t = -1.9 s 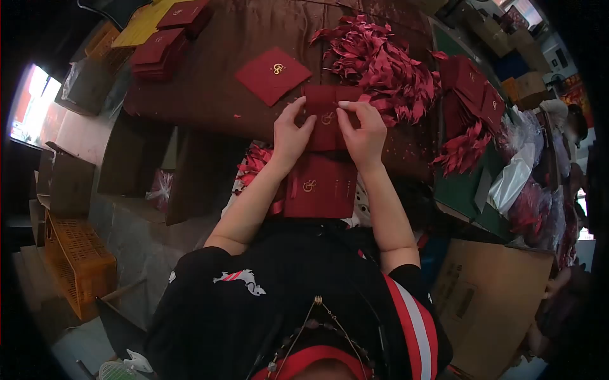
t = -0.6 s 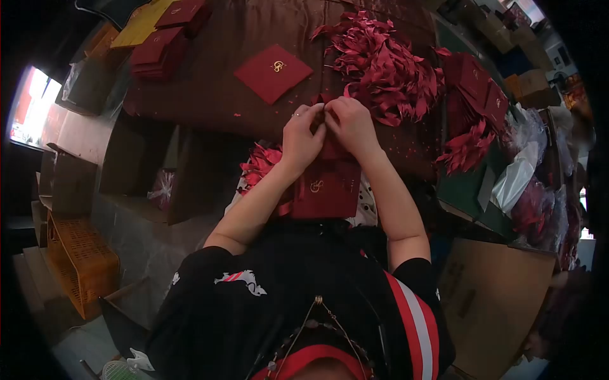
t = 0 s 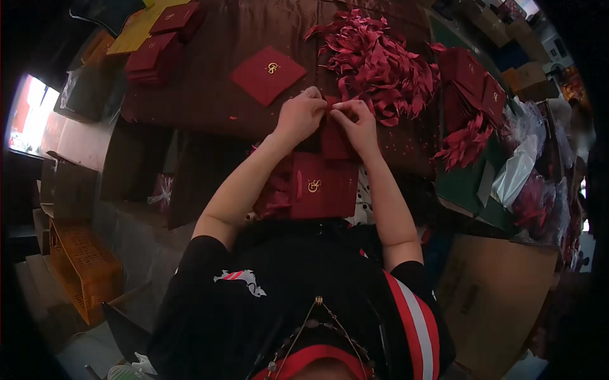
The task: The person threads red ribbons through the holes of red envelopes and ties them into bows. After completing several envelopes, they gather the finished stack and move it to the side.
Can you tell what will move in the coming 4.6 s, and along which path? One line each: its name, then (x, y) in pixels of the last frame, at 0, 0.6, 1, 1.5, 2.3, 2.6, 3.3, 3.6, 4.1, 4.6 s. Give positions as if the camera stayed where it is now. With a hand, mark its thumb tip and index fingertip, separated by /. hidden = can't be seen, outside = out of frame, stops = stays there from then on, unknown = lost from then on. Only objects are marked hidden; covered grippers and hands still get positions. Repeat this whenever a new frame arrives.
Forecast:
red satin ribbon: (331, 101) (331, 101) (343, 116) (346, 109) (330, 106) (322, 103) stops
left hand: (319, 108)/(322, 102) (326, 131)/(329, 108) (316, 146)/(317, 125) (314, 138)/(299, 120) (306, 134)/(294, 133) (304, 135)/(296, 130) (305, 138)/(302, 131) (308, 138)/(304, 131) (310, 140)/(303, 132) (309, 133)/(303, 132)
right hand: (333, 114)/(337, 107) (345, 111)/(355, 99) (392, 133)/(396, 125) (400, 123)/(398, 120) (365, 119)/(365, 99) (327, 131)/(330, 112) (319, 136)/(311, 111) (315, 135)/(306, 111) (318, 137)/(312, 116) (320, 134)/(317, 117)

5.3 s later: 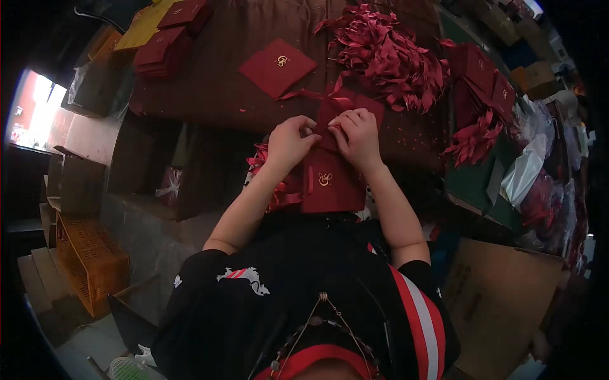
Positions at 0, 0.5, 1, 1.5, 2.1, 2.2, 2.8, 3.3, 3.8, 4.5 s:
red paper envelope with gold logo: (349, 121) (349, 123) (352, 122) (352, 122) (347, 122) (349, 122) (353, 114) (342, 125) (345, 145) (342, 145)
red satin ribbon: (332, 99) (331, 101) (324, 101) (326, 103) (326, 115) (327, 113) (329, 102) hidden hidden hidden
red satin ribbon: hidden hidden hidden hidden hidden hidden hidden (370, 182) (365, 197) (367, 196)
left hand: (318, 138)/(310, 129) (320, 136)/(315, 126) (322, 125)/(323, 117) (321, 127)/(323, 123) (255, 121)/(261, 98) (276, 127)/(289, 103) (316, 131)/(329, 122) (320, 72)/(319, 74) (333, 127)/(317, 111) (330, 124)/(320, 111)
right hand: (332, 129)/(334, 124) (326, 132)/(328, 127) (333, 129)/(336, 121) (336, 130)/(339, 116) (355, 108)/(353, 105) (368, 101)/(365, 92) (363, 89)/(363, 85) (394, 123)/(400, 115) (344, 106)/(343, 106) (343, 111)/(345, 108)

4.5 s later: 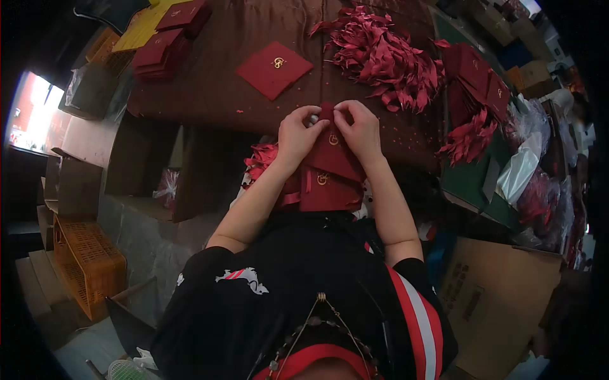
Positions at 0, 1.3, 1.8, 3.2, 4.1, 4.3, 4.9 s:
red paper envelope with gold logo: (338, 144) (340, 151) (344, 147) (353, 120) stops
red satin ribbon: (364, 195) (366, 186) (336, 113) (345, 104) (346, 98) (341, 98) (339, 100)
left hand: (326, 124)/(316, 111) (318, 125)/(321, 112) (326, 121)/(326, 113) (335, 137)/(322, 112) (330, 133)/(316, 111) (327, 131)/(315, 113) (324, 135)/(323, 120)
right hand: (339, 111)/(341, 108) (329, 125)/(331, 119) (337, 124)/(339, 121) (401, 147)/(388, 140) (345, 128)/(347, 123) (336, 125)/(340, 123) (333, 128)/(338, 127)

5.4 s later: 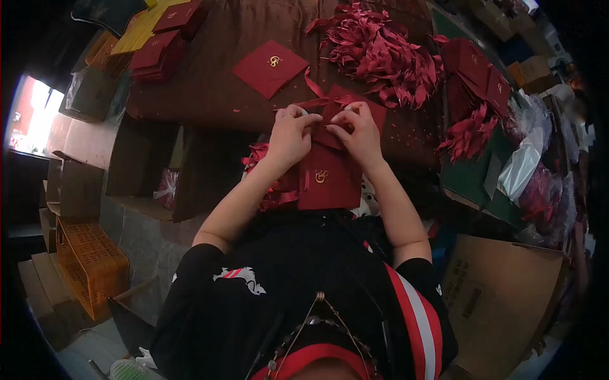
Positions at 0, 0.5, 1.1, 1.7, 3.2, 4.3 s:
red paper envelope with gold logo: (350, 120) (350, 119) (353, 124) (329, 181) stops
red paper envelope with gold logo: (270, 68) (270, 68) (270, 68) (270, 68) (320, 104) (329, 102)
red satin ribbon: (326, 98) (329, 98) (329, 114) (292, 151) (307, 177) (307, 177)
red satin ribbon: hidden hidden hidden hidden (345, 121) (352, 74)
left hand: (312, 130)/(319, 120) (317, 126)/(322, 121) (280, 118)/(277, 87) (311, 209)/(316, 186) (314, 89)/(298, 76) (319, 102)/(312, 84)
right hand: (331, 128)/(337, 122) (332, 130)/(339, 124) (337, 150)/(345, 133) (382, 109)/(384, 104) (345, 103)/(346, 102) (328, 95)/(331, 89)

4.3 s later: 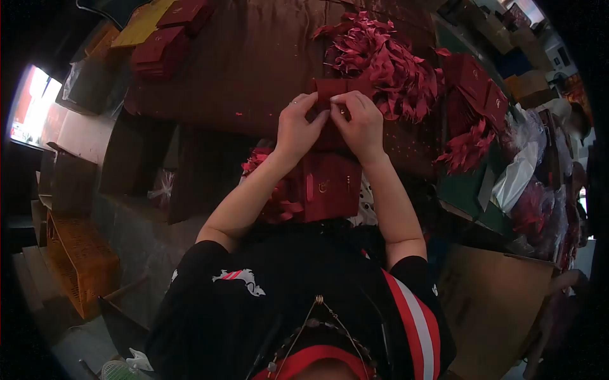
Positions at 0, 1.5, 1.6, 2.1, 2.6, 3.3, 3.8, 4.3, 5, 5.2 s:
red paper envelope with gold logo: (335, 112) (341, 124) (342, 125) (339, 122) (346, 119) (345, 115) (343, 115) (346, 112) (347, 115) (351, 119)
red satin ribbon: (360, 85) (335, 96) (338, 97) (337, 108) (332, 105) (329, 102) stops
left hand: (325, 112)/(319, 93) (327, 110)/(333, 100) (325, 110)/(330, 102) (316, 100)/(318, 95) (325, 129)/(323, 101) (323, 135)/(324, 118) (323, 132)/(313, 110) (324, 133)/(311, 118) (318, 131)/(317, 117) (318, 128)/(317, 117)
right hand: (335, 106)/(338, 100) (339, 108)/(351, 97) (338, 108)/(348, 98) (331, 121)/(344, 105) (369, 106)/(375, 97) (351, 154)/(346, 150) (357, 116)/(354, 107) (332, 123)/(336, 120) (327, 126)/(330, 123) (330, 128)/(330, 122)

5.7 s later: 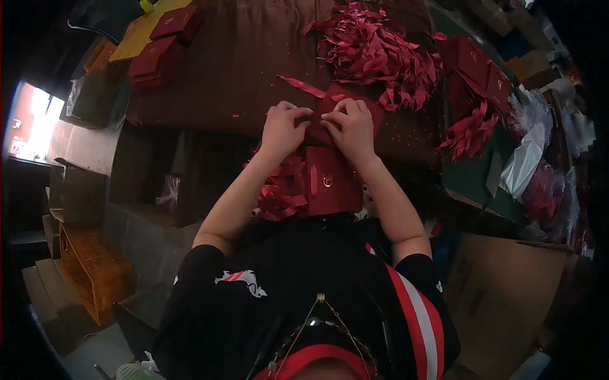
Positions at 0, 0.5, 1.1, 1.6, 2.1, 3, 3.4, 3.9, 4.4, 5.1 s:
red paper envelope with gold logo: (346, 115) (348, 118) (346, 121) (344, 121) (330, 118) (330, 127) (330, 136) (332, 138) (333, 136) (337, 136)
red satin ribbon: (324, 94) (327, 95) (325, 100) (322, 102) (284, 87) (270, 97) (281, 96) stops
red satin ribbon: hidden hidden hidden hidden (342, 68) (333, 94) (324, 104) stops
left hand: (307, 123)/(312, 112) (311, 119)/(313, 112) (296, 119)/(301, 116) (300, 136)/(319, 111) (287, 113)/(301, 108) (318, 116)/(298, 100) (318, 119)/(306, 106) (317, 116)/(313, 101) (320, 118)/(316, 101) (313, 110)/(318, 102)
right hand: (324, 122)/(327, 118) (324, 122)/(327, 117) (329, 121)/(333, 108) (348, 97)/(346, 89) (340, 76)/(342, 73) (334, 99)/(334, 92) (328, 107)/(330, 102) (328, 112)/(330, 106) (327, 111)/(328, 107) (327, 115)/(334, 102)

